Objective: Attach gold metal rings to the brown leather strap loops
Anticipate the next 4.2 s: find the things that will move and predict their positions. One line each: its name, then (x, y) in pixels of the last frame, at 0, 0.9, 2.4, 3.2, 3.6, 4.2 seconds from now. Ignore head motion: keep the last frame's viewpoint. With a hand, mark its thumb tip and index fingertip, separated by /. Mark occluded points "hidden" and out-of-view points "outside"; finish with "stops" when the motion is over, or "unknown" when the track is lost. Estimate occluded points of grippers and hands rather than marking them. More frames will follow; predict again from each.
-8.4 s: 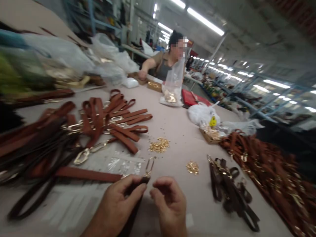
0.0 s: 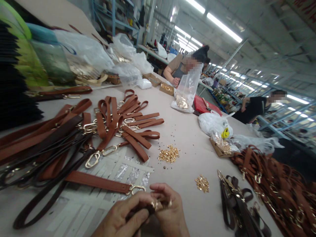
dark brown leather strap with gold clasp: (136, 217) (124, 220) outside (125, 221) (122, 236) outside
left hand: (151, 209)/(156, 207) (141, 196)/(148, 195) (134, 187)/(143, 179) (140, 203)/(150, 187) (140, 195)/(148, 183) (147, 198)/(150, 196)
right hand: (148, 200)/(150, 190) (139, 203)/(148, 196) (141, 189)/(142, 187) (147, 199)/(149, 198) (172, 187)/(173, 178) (169, 198)/(161, 197)

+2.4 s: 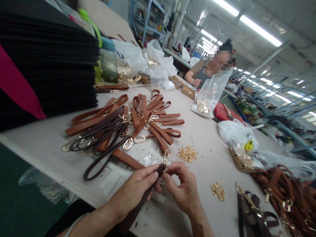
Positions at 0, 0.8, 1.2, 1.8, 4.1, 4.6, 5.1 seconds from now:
dark brown leather strap with gold clasp: (141, 203) (157, 196) (157, 204) (156, 214) hidden outside (265, 213)
dark brown leather strap with gold clasp: (105, 157) (105, 157) (105, 157) (105, 157) (105, 157) (105, 157) (109, 151)
left hand: (161, 172)/(167, 168) (166, 187)/(172, 177) (167, 180)/(171, 172) (170, 185)/(172, 184) unknown
right hand: (166, 176)/(168, 174) (171, 186)/(172, 185) (191, 183)/(192, 175) (187, 193)/(179, 190) unknown

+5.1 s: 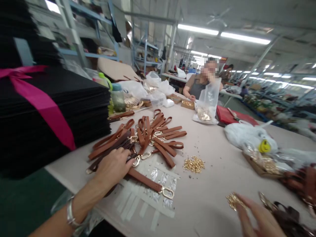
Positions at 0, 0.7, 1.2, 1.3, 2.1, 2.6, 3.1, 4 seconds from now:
dark brown leather strap with gold clasp: (121, 168) (118, 165) (151, 190) (157, 195) (166, 202) (167, 204) (170, 203) (177, 201)
left hand: (132, 157)/(130, 158) (133, 152)/(133, 156) (160, 184)/(165, 175) (166, 191)/(173, 181) (172, 205)/(181, 193) (175, 208)/(185, 192) (177, 208)/(186, 192) (182, 198)/(184, 197)
right hand: (235, 206)/(233, 197) (188, 172)/(182, 168) (184, 191)/(182, 186) (182, 200)/(181, 199) (180, 202)/(178, 200) (182, 204)/(180, 200) (186, 208)/(182, 201) (229, 200)/(227, 193)

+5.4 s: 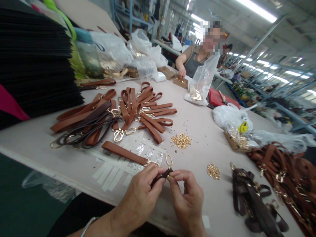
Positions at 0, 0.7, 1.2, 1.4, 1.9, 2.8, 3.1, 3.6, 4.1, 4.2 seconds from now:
dark brown leather strap with gold clasp: hidden (94, 122) (92, 128) (97, 134) (85, 137) (144, 166) (152, 169) (161, 173) (163, 177) (158, 183)
left hand: (162, 178)/(170, 177) (151, 161)/(157, 157) (111, 124)/(108, 123) (112, 118)/(111, 122) (100, 122)/(101, 126) (156, 165)/(163, 159) (156, 170)/(165, 161) (164, 174)/(165, 165) (168, 175)/(167, 170) (167, 173)/(167, 171)

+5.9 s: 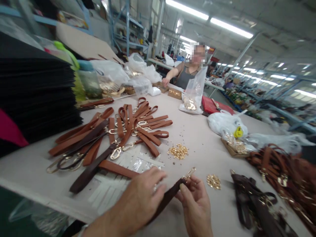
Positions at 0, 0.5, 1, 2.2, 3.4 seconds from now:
dark brown leather strap with gold clasp: (165, 199) (252, 201) stops
dark brown leather strap with gold clasp: (91, 170) hidden hidden (154, 186) (158, 191)
right hand: (186, 184)/(191, 178) (253, 188)/(252, 183) (183, 167)/(177, 158) (166, 185)/(166, 184) (170, 192)/(172, 193)

